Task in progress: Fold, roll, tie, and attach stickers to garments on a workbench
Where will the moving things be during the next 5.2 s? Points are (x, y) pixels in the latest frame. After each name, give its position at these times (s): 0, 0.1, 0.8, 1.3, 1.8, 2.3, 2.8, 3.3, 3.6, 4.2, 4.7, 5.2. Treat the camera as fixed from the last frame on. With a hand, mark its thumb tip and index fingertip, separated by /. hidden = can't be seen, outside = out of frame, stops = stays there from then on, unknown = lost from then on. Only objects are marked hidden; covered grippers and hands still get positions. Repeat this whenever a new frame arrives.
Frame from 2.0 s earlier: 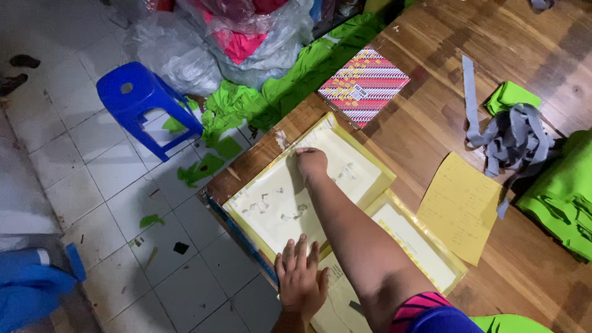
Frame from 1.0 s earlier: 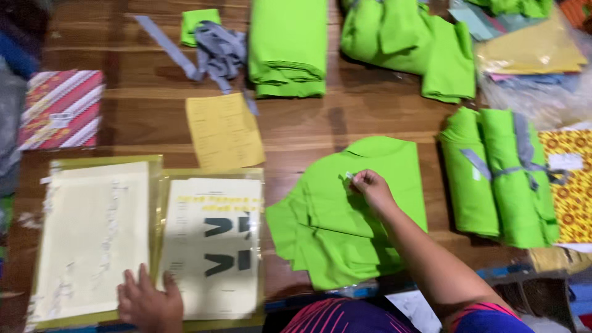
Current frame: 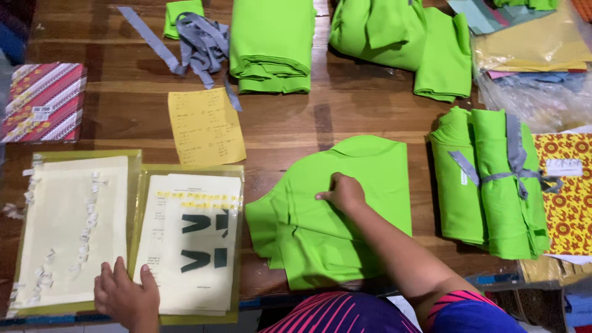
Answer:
small white sticker: hidden hidden hidden hidden (19, 214) (157, 208) (392, 175) (389, 170) (353, 153) (317, 161) (311, 158) (380, 174)
left hand: (145, 268)/(119, 260) (144, 270)/(116, 262) (141, 269)/(113, 262) (135, 273)/(105, 265) (135, 277)/(110, 268) (143, 270)/(111, 263) (149, 277)/(124, 260) (152, 276)/(131, 259) (267, 231)/(271, 220) (296, 194)/(292, 188) (302, 192)/(296, 186) (328, 202)/(335, 194)
right hand: (317, 197)/(333, 190) (321, 193)/(334, 187) (85, 208)/(84, 208) (53, 204)/(57, 207) (25, 214)/(23, 214) (176, 214)/(173, 208) (386, 194)/(394, 179) (379, 193)/(387, 173) (349, 179)/(355, 155) (322, 188)/(321, 162) (314, 185)/(315, 162) (362, 202)/(381, 181)

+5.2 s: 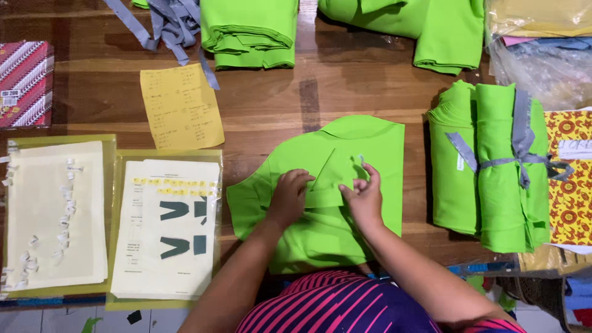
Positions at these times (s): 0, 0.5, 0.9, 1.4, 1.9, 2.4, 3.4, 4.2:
small white sticker: (361, 159) (392, 210) (362, 187) (317, 178) (315, 179) (324, 177) (319, 180) (319, 180)
left hand: (306, 189)/(314, 180) (338, 222)/(339, 194) (347, 240)/(350, 210) (317, 212)/(310, 202) (309, 211)/(311, 200) (320, 206)/(321, 181) (314, 240)/(313, 239) (290, 215)/(281, 213)
right hand: (342, 189)/(363, 166) (367, 250)/(392, 218) (360, 202)/(359, 190) (324, 175)/(319, 176) (318, 177)/(319, 179) (369, 188)/(376, 186) (364, 200)/(374, 204) (364, 216)/(371, 220)

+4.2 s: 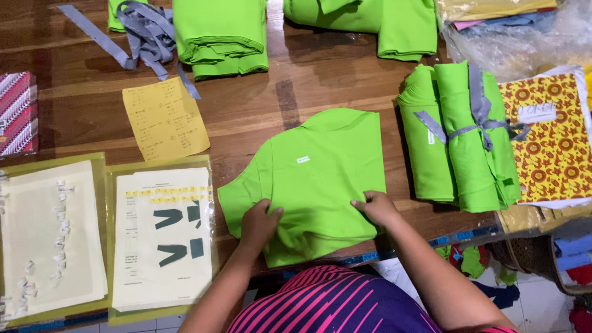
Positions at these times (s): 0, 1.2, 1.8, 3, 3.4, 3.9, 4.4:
lime green garment pieces: (313, 185) (313, 185) (323, 210) (309, 155) (313, 151) (321, 158) (329, 182)
left hand: (281, 209)/(273, 209) (268, 235)/(271, 221) (251, 200)/(272, 193) (284, 164)/(280, 175) (277, 144)/(264, 140) (247, 143)/(244, 133) (301, 204)/(303, 197)
right hand: (351, 201)/(359, 204) (377, 231)/(364, 218) (402, 165)/(364, 165) (320, 210)/(328, 179) (343, 214)/(356, 210) (396, 184)/(389, 183) (394, 248)/(386, 246)

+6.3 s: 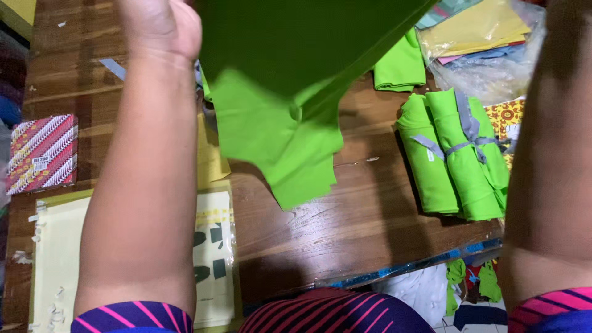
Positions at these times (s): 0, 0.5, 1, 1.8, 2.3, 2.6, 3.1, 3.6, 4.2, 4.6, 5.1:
lime green garment pieces: hidden (333, 222) (310, 200) (313, 201) (314, 211) (310, 197) (337, 122) (334, 196) (329, 217) (326, 224) (328, 215)
small white sticker: hidden hidden hidden hidden hidden hidden (322, 95) (317, 134) (313, 166) (318, 187) (315, 179)

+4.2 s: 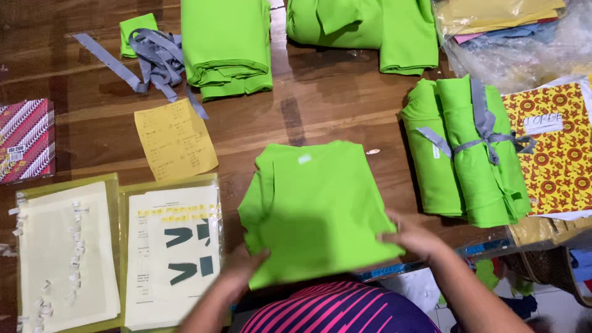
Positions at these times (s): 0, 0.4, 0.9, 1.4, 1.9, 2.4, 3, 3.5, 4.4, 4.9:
lime green garment pieces: (319, 213) (317, 219) (318, 211) (320, 208) (311, 184) (310, 200) (306, 183) (306, 209) (274, 212) (252, 215)
small white sticker: (304, 158) (310, 179) (307, 171) (303, 162) (304, 181) (305, 198) hidden hidden hidden hidden
left hand: (268, 246)/(268, 241) (287, 211)/(272, 200) (277, 184)/(268, 178) (287, 192)/(279, 190) (268, 229)/(264, 216) (277, 203)/(264, 215) (284, 190)/(280, 185) (295, 209)/(286, 207) (269, 218)/(296, 212) (235, 234)/(271, 227)
right hand: (376, 235)/(368, 212) (352, 186)/(364, 173) (346, 166)/(353, 149) (348, 176)/(353, 169) (366, 210)/(364, 190) (354, 189)/(362, 189) (350, 193)/(348, 182) (338, 203)/(331, 190) (282, 243)/(289, 222) (208, 133)/(208, 131)

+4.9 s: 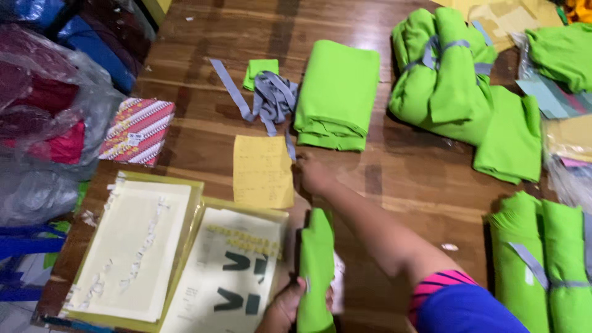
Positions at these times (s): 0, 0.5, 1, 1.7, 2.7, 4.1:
lime green garment pieces: (316, 268) (318, 256) (320, 284) (360, 287) (366, 302) (372, 325)
long grey fabric strip: (290, 146) (290, 132) (360, 241) (360, 226) (333, 201) (352, 225)
left hand: (297, 283)/(330, 288) (298, 279)/(334, 282) (302, 278)/(331, 284) (381, 315)/(359, 254) (352, 276)/(363, 296) (384, 325)/(370, 322)
right hand: (298, 174)/(297, 172) (313, 168)/(304, 169) outside outside/(415, 332) (369, 303)/(351, 263) (378, 310)/(369, 306)

